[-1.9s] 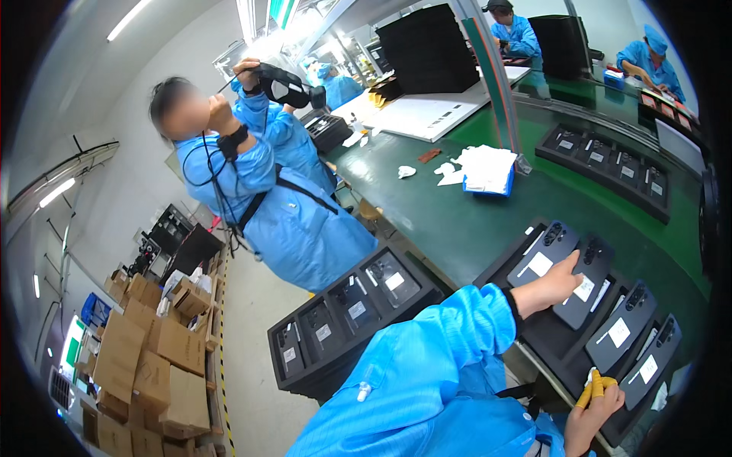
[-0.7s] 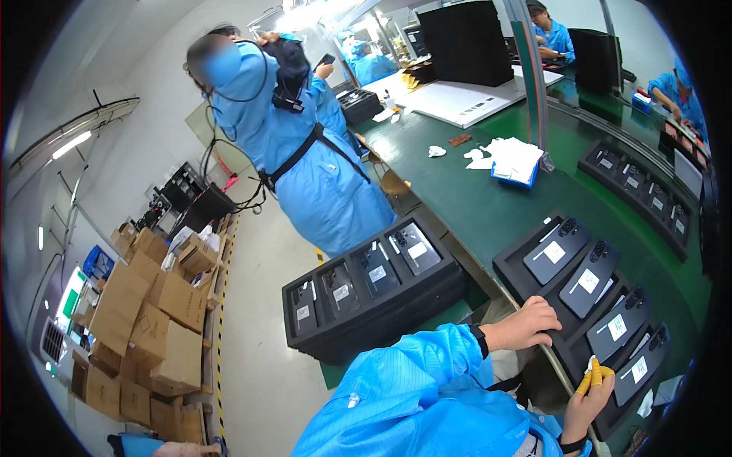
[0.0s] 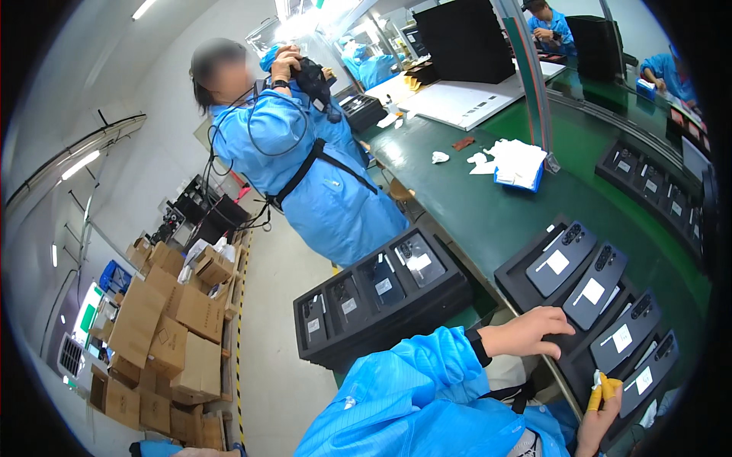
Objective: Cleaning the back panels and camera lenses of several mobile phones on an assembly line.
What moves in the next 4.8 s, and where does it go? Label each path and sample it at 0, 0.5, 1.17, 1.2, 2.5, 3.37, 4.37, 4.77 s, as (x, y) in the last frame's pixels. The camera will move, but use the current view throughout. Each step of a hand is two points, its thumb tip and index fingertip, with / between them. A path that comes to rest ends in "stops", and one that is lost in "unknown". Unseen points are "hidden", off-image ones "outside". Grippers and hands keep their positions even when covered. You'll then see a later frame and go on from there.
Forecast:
small white wipe: (598, 377) (614, 375) (618, 370) (617, 369) (586, 322) (560, 314) hidden hidden
left hand: (557, 352)/(568, 333) (567, 319)/(558, 319) (570, 292)/(558, 303) (569, 291)/(556, 303) (549, 277)/(547, 293) (548, 283)/(544, 296) (621, 327)/(606, 321) (628, 330)/(634, 318)
right hand: (598, 392)/(601, 379) (612, 382)/(618, 368) (617, 376)/(620, 367) (617, 375)/(619, 366) (585, 340)/(590, 325) (555, 334)/(555, 331) unknown

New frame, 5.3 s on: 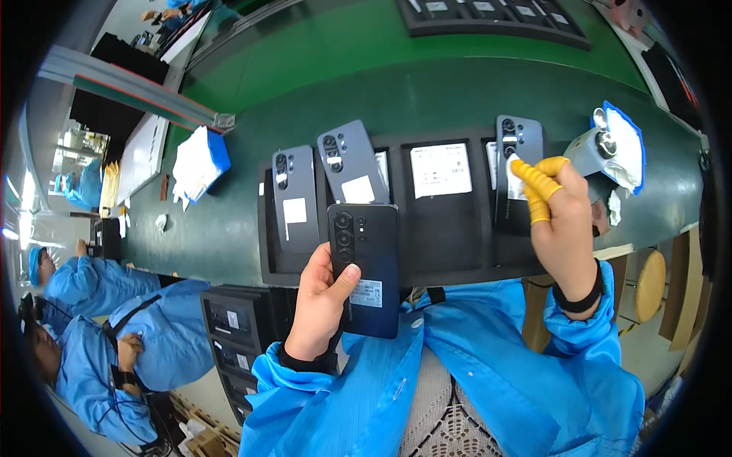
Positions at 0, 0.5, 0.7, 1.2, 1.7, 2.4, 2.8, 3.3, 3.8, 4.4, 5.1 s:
dark blue smartphone: (365, 270) (353, 287) (356, 289) (333, 275) (314, 260) (324, 227) (352, 196) (430, 160) stops
dark blue smartphone: (518, 166) (518, 166) (518, 166) (518, 166) (518, 166) (518, 166) (518, 166) (518, 166) (518, 175) (440, 224) (383, 298)
small white wipe: (514, 171) (414, 227) (372, 239) (400, 238) (357, 274) (338, 256) (406, 266) (531, 245) (539, 244) (533, 245) (442, 255)
left hand: (359, 264)/(357, 242) (348, 286)/(346, 268) (352, 290)/(347, 269) (327, 276)/(323, 255) (299, 260)/(299, 236) (290, 223)/(310, 207) (323, 184)/(333, 166) (414, 150)/(402, 124) (513, 170)/(504, 185) (429, 220)/(424, 190) (387, 308)/(361, 264)
right hand: (539, 199)/(522, 168) (444, 248)/(417, 228) (403, 263)/(384, 243) (434, 259)/(407, 239) (395, 282)/(361, 270) (369, 277)/(337, 255) (437, 281)/(410, 269) (538, 266)/(536, 243) (541, 261)/(542, 242) (537, 260)/(534, 242) (464, 272)/(445, 250)

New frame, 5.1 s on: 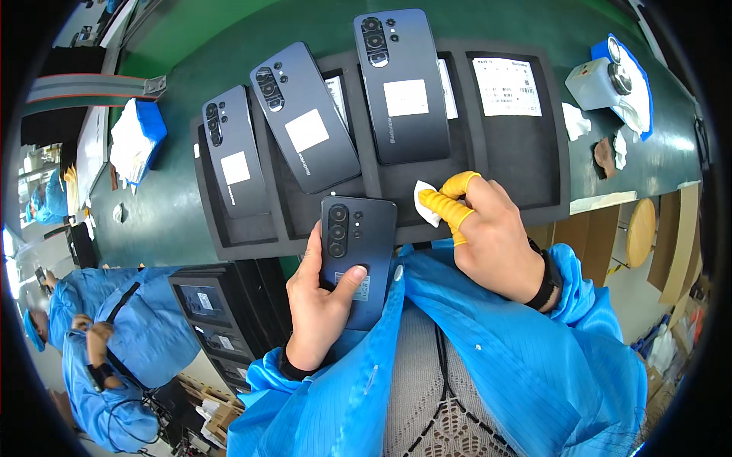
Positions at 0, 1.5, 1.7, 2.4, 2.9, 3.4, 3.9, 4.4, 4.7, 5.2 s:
dark blue smartphone: (356, 262) (254, 198) (292, 174) (254, 138) (326, 169) (353, 171) (503, 88) stops
small white wipe: (424, 202) (432, 167) (374, 151) (335, 247) (467, 111) (466, 138) (612, 158) (580, 159) stops
small white wipe: (575, 122) (575, 122) (575, 122) (575, 122) (575, 122) (575, 122) (575, 122) (575, 122) (566, 119) (588, 111)
left hand: (363, 270)/(324, 221) (219, 205)/(238, 171) (247, 175)/(274, 144) (222, 143)/(235, 120) (314, 187)/(302, 133) (342, 194)/(326, 129) (493, 79)/(491, 65) (447, 161)/(445, 122) (417, 234)/(408, 201) (417, 244)/(412, 221)
right hand: (454, 221)/(428, 196) (469, 197)/(433, 163) (431, 183)/(379, 144) (386, 247)/(347, 242) (489, 165)/(461, 111) (486, 171)/(465, 126) (600, 179)/(606, 149) (576, 179)/(577, 159) (581, 136)/(576, 124) (594, 130)/(580, 92)

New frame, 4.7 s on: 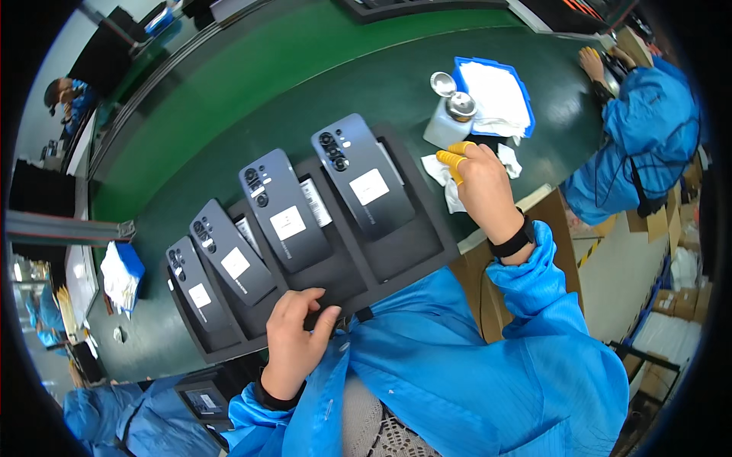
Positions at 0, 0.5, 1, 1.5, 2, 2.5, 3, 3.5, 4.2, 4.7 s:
small white wipe: (436, 168) (418, 167) (344, 237) (414, 151) (460, 106) (428, 112) (326, 162) (327, 165) (355, 123) (352, 149)
left hand: (334, 313)/(318, 293) (345, 320)/(332, 305) (347, 319)/(322, 285) (294, 301)/(266, 273) (292, 331)/(266, 288) (309, 318)/(265, 282) (405, 318)/(389, 270) (411, 300)/(385, 256) stops
right hand: (459, 173)/(452, 164) (437, 176)/(414, 151) (364, 241)/(337, 226) (434, 165)/(414, 142) (489, 118)/(477, 105) (469, 138)/(440, 109) (354, 165)/(345, 162) (351, 171)/(348, 166) (368, 139)/(373, 139) (374, 155)/(375, 154)

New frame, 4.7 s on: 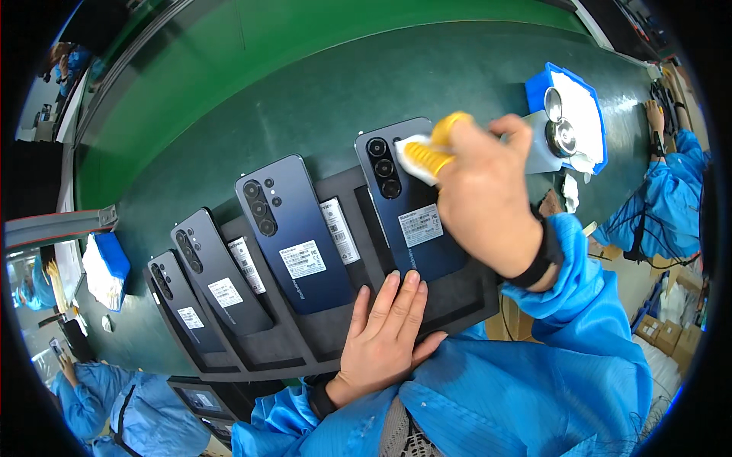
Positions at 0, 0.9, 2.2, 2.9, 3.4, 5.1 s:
small white wipe: (413, 158) (392, 183) (428, 173) (389, 143) (404, 183) (387, 205)
right hand: (438, 169)/(438, 167) (435, 190)/(409, 178) (462, 183)/(439, 164) (412, 166)/(417, 165) (429, 199)/(428, 194) (413, 231)/(408, 214)

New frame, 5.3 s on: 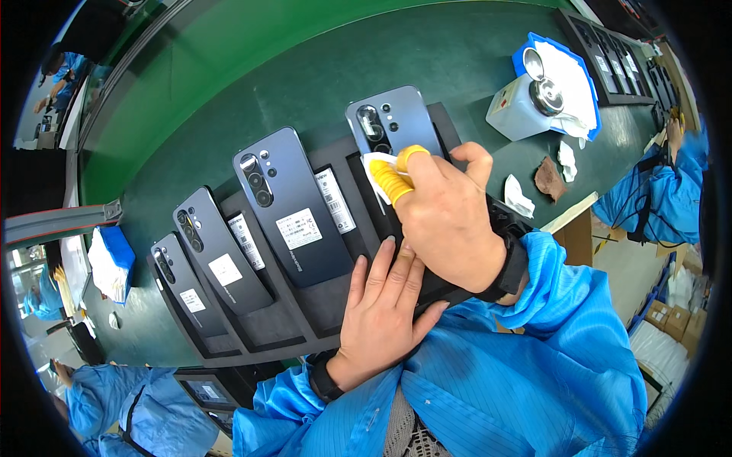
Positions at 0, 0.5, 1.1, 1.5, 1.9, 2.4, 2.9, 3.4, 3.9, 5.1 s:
small white wipe: (379, 175) (427, 153) (396, 113) (413, 154) (402, 144) (551, 98) (314, 179) (306, 185) (306, 184) (293, 189)
left hand: (438, 306)/(420, 252) (436, 306)/(420, 252) (433, 308)/(419, 253) (433, 307)/(419, 253) (437, 309)/(420, 255) (438, 311)/(428, 270) (370, 310)/(335, 265) stops
right hand: (407, 203)/(399, 184) (442, 172)/(442, 169) (417, 137)/(419, 139) (436, 166)/(428, 157) (426, 173)/(424, 166) (581, 128)/(574, 114) (355, 186)/(326, 174) (330, 204)/(317, 192) (334, 203)/(315, 189) (331, 191)/(305, 187)

